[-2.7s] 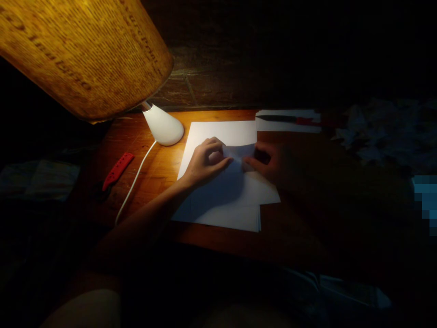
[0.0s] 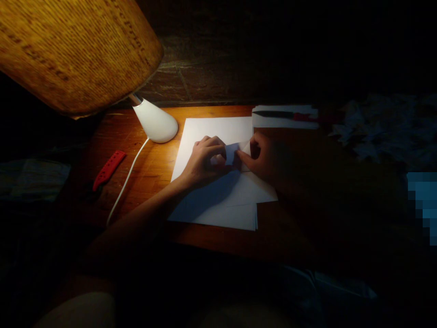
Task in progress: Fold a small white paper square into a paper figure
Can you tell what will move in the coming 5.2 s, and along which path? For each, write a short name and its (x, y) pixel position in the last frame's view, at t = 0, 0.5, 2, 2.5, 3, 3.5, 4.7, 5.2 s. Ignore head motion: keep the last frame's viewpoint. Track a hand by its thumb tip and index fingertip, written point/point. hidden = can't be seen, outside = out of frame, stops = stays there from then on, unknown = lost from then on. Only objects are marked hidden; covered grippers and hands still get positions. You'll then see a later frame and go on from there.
left hand: (233, 168)/(224, 164) (234, 169)/(223, 164) (231, 169)/(232, 164) (232, 166)/(233, 167) (233, 167)/(236, 170) (229, 168)/(235, 174) stops
right hand: (236, 154)/(252, 154) (238, 160)/(250, 160) (237, 167)/(240, 167) (244, 168)/(244, 170) (243, 166)/(248, 168) (245, 168)/(248, 168) (243, 165)/(244, 168) (236, 166)/(248, 167)

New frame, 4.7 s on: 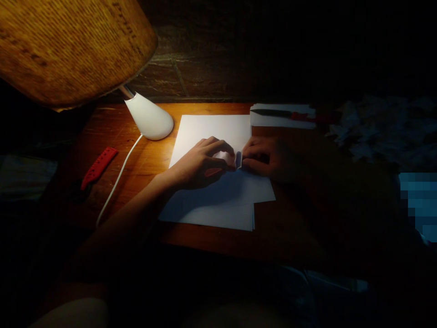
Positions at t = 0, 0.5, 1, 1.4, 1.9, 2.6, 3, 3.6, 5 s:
right hand: (240, 164)/(241, 168) (234, 165)/(245, 166) (240, 168)/(245, 167) (234, 166)/(246, 168) (237, 166)/(246, 167) (238, 165)/(245, 167) (238, 163)/(244, 165) (238, 170)/(249, 173) (238, 167)/(248, 168)

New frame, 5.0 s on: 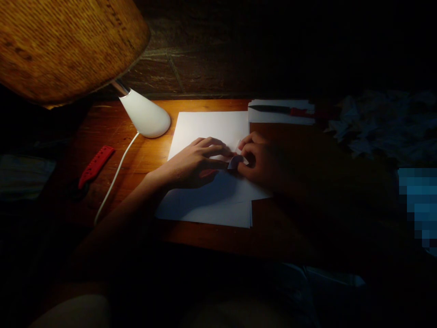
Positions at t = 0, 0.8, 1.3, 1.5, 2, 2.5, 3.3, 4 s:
left hand: (215, 169)/(233, 171) (215, 170)/(229, 173) (216, 171)/(228, 173) (215, 171)/(230, 173) (215, 169)/(232, 162) (214, 171)/(236, 170) (215, 173)/(238, 170) (218, 174)/(240, 170)
right hand: (236, 164)/(245, 165) (240, 164)/(240, 162) (240, 164)/(237, 162) (241, 164)/(236, 164) (243, 168)/(240, 166) (249, 169)/(247, 166) (248, 167)/(246, 168) (249, 167)/(250, 167)

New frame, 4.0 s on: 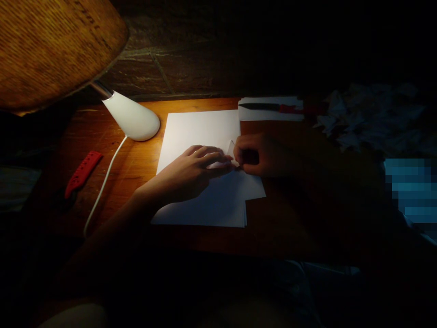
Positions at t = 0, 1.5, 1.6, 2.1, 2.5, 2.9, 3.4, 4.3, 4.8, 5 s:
small white folded paper square: (231, 159) (223, 160) (223, 160) (219, 160) (218, 157) (219, 155) (217, 153) (217, 154) (218, 150) (216, 150)
left hand: (210, 175)/(233, 169) (219, 166)/(217, 160) (220, 165)/(217, 160) (218, 161)/(213, 164) (216, 160)/(207, 164) (215, 157)/(206, 164) (215, 157)/(205, 165) (217, 161)/(216, 160) (217, 154)/(211, 157) (217, 152)/(209, 158)
right hand: (241, 167)/(241, 166) (228, 167)/(230, 162) (228, 166)/(229, 161) (219, 167)/(223, 159) (217, 169)/(224, 162) (218, 166)/(223, 163) (217, 162)/(223, 163) stops

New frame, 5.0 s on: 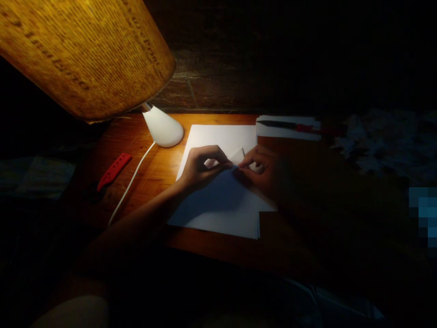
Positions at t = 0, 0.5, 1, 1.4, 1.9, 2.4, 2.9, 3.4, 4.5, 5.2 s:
left hand: (237, 164)/(227, 169) (237, 168)/(232, 165) (233, 165)/(227, 166) (231, 163)/(226, 167) (232, 166)/(224, 170) (232, 166)/(222, 172) (232, 164)/(220, 172) (230, 163)/(219, 171) (231, 167)/(220, 171) (239, 168)/(222, 174)
right hand: (236, 169)/(240, 171) (240, 163)/(244, 167) (242, 162)/(246, 164) (238, 168)/(237, 163) (239, 169)/(241, 172) (238, 168)/(243, 171) (240, 166)/(242, 168) (246, 162)/(244, 168) (244, 162)/(243, 166) (237, 166)/(236, 169)

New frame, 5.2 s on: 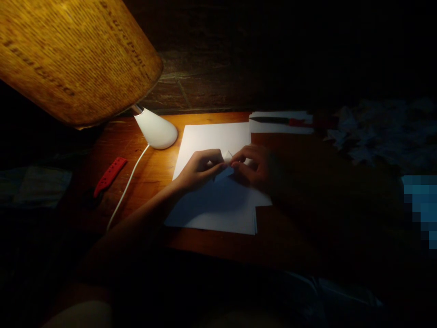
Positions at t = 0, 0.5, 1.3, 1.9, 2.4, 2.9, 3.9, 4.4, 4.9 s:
right hand: (231, 164)/(231, 167) (231, 167)/(235, 165) (226, 171)/(235, 169) (228, 169)/(234, 171) (229, 168)/(236, 170) (228, 169)/(230, 167) (230, 172)/(231, 176) (231, 165)/(235, 170) (231, 162)/(236, 167)

